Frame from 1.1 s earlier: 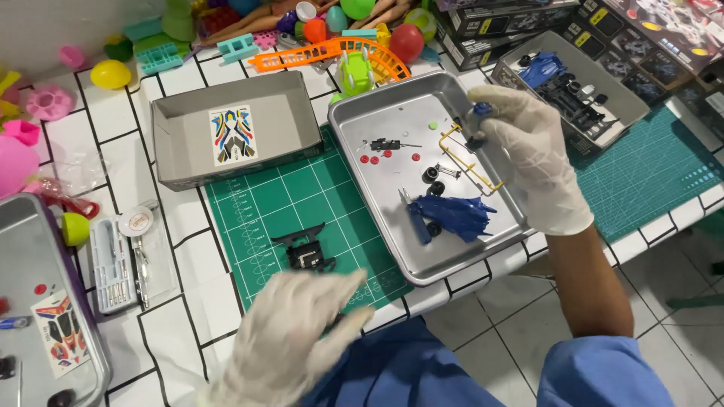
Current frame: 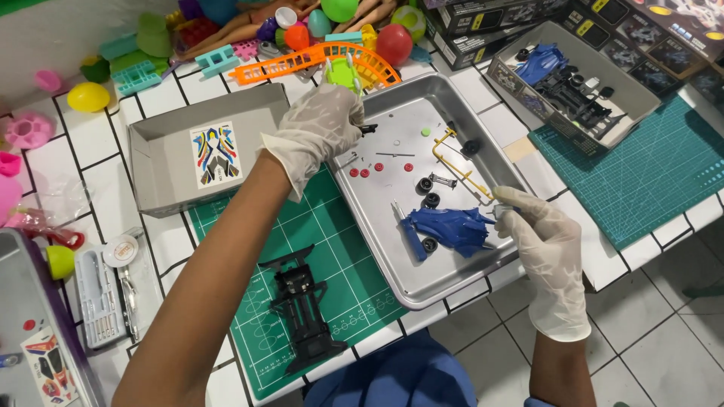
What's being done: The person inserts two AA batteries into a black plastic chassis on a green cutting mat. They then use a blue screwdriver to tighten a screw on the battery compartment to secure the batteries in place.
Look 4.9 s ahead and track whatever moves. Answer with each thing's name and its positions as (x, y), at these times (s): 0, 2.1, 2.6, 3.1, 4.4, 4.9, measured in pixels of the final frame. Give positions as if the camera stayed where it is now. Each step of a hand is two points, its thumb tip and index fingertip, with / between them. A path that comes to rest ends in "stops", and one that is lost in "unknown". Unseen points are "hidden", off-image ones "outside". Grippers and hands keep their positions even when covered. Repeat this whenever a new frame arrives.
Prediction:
small silver motor with blue end cap: (500, 211) hidden hidden hidden outside outside
blue toy car body shell: (452, 230) (483, 205) (457, 236) stops
small black rectangular plastic cover: (366, 129) (365, 162) stops
right hand: (499, 214)/(502, 192) (477, 232)/(485, 187) (440, 194)/(437, 189) (333, 392)/(332, 380) outside outside/(310, 406)

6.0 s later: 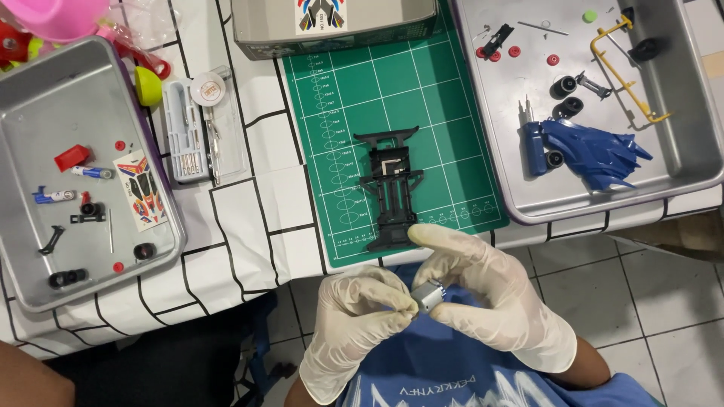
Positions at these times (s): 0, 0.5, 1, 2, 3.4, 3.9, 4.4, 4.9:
small silver motor with blue end cap: (428, 296) (427, 287) (425, 294) (425, 307) (419, 319) stops
left hand: (415, 317)/(407, 305) (421, 301)/(414, 298) (418, 317)/(415, 305) (409, 312)/(419, 310) (432, 344)/(426, 336) (426, 353)/(419, 341) (428, 343)/(428, 335) (431, 343)/(429, 343)
right hand: (434, 311)/(420, 230) (437, 295)/(422, 261) (431, 306)/(425, 271) (429, 312)/(424, 282) (424, 324)/(419, 296) (425, 328)/(420, 301) (422, 322)/(418, 299) (423, 321)/(417, 299)

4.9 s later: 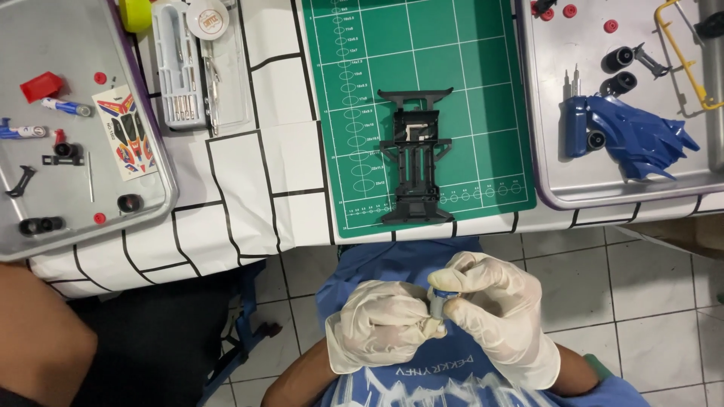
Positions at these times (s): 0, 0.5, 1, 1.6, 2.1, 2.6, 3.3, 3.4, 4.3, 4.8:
small silver motor with blue end cap: (441, 303) (443, 300) (438, 287) (450, 251) (469, 263) (461, 285) (455, 283) (453, 291) (452, 310) (451, 321)
tiny white pinion gear: (440, 329) (429, 322) hidden hidden (435, 278) (434, 302) (431, 307) (429, 314) (435, 331) (438, 340)
left hand: (443, 325)/(438, 324) (429, 327)/(424, 311) (428, 298)/(408, 299) (439, 272)/(427, 263) (448, 292)/(432, 265) (449, 314)/(429, 295) (437, 308)/(425, 297) (439, 316)/(425, 297) (446, 331)/(423, 325) (451, 339)/(426, 338)
right hand: (447, 307)/(443, 282) (455, 305)/(445, 275) (440, 296)/(449, 270) (451, 265)/(466, 240) (476, 277)/(488, 244) (474, 294)/(465, 262) (467, 290)/(465, 259) (464, 301)/(461, 267) (463, 318)/(458, 283) (465, 329)/(459, 295)

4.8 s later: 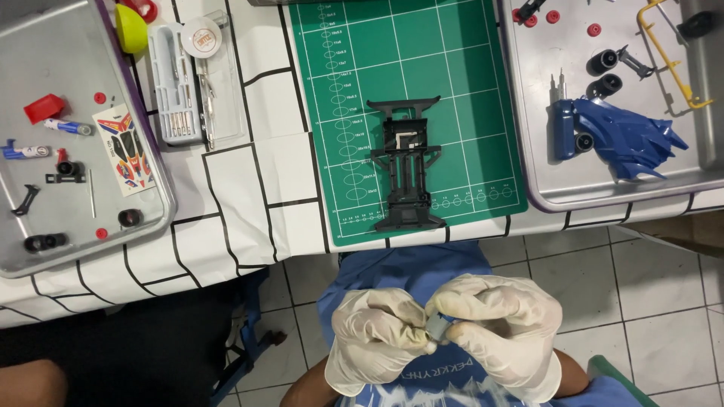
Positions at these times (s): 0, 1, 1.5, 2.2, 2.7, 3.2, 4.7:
small silver motor with blue end cap: (438, 326) (442, 334) (446, 335) (447, 336) (439, 347) (456, 332) (412, 175)
tiny white pinion gear: (431, 345) (435, 356) (439, 358) (434, 360) (439, 356) (445, 351) hidden
left hand: (444, 343)/(419, 343) (421, 346)/(420, 329) (444, 360)/(425, 343) (443, 356)/(429, 322) (431, 352)/(431, 317) (441, 368)/(440, 311) (403, 186)/(397, 175)
right hand: (452, 333)/(446, 300) (454, 340)/(446, 307) (461, 340)/(452, 306) (463, 340)/(438, 306) (450, 347)/(434, 319) (467, 335)/(443, 305) (432, 216)/(428, 149)

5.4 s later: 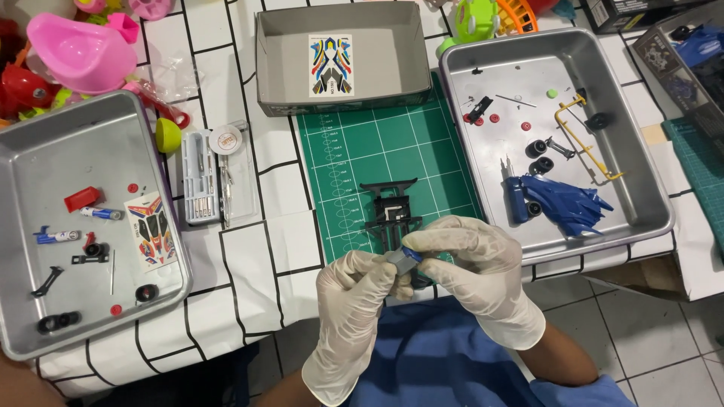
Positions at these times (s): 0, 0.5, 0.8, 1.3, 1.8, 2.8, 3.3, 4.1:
small silver motor with blue end cap: (404, 259) (407, 264) (401, 259) (403, 265) (409, 266) (386, 206) stops
left hand: (393, 265)/(398, 269) (399, 274)/(388, 272) (396, 269)/(387, 267) (400, 279)/(389, 279) (406, 283)/(388, 273) (384, 232)/(373, 183) (382, 226)/(380, 182) (376, 216)/(379, 181)
right hand: (422, 263)/(416, 239) (418, 267)/(421, 248) (421, 267)/(413, 240) (422, 266)/(414, 246) (438, 264)/(418, 239) (401, 219)/(386, 209) (399, 221)/(391, 213) (407, 212)/(401, 198)

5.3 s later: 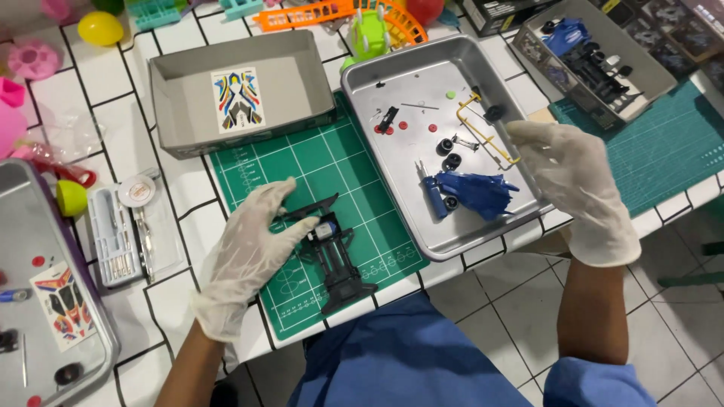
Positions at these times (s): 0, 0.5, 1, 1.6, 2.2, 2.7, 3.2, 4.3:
right hand: (514, 154)/(506, 130) (443, 117)/(429, 102) (384, 114)/(377, 117) (354, 283)/(349, 274) (345, 270)/(344, 257) (346, 274)/(335, 267) (351, 276)/(343, 267) (376, 287)/(376, 272)

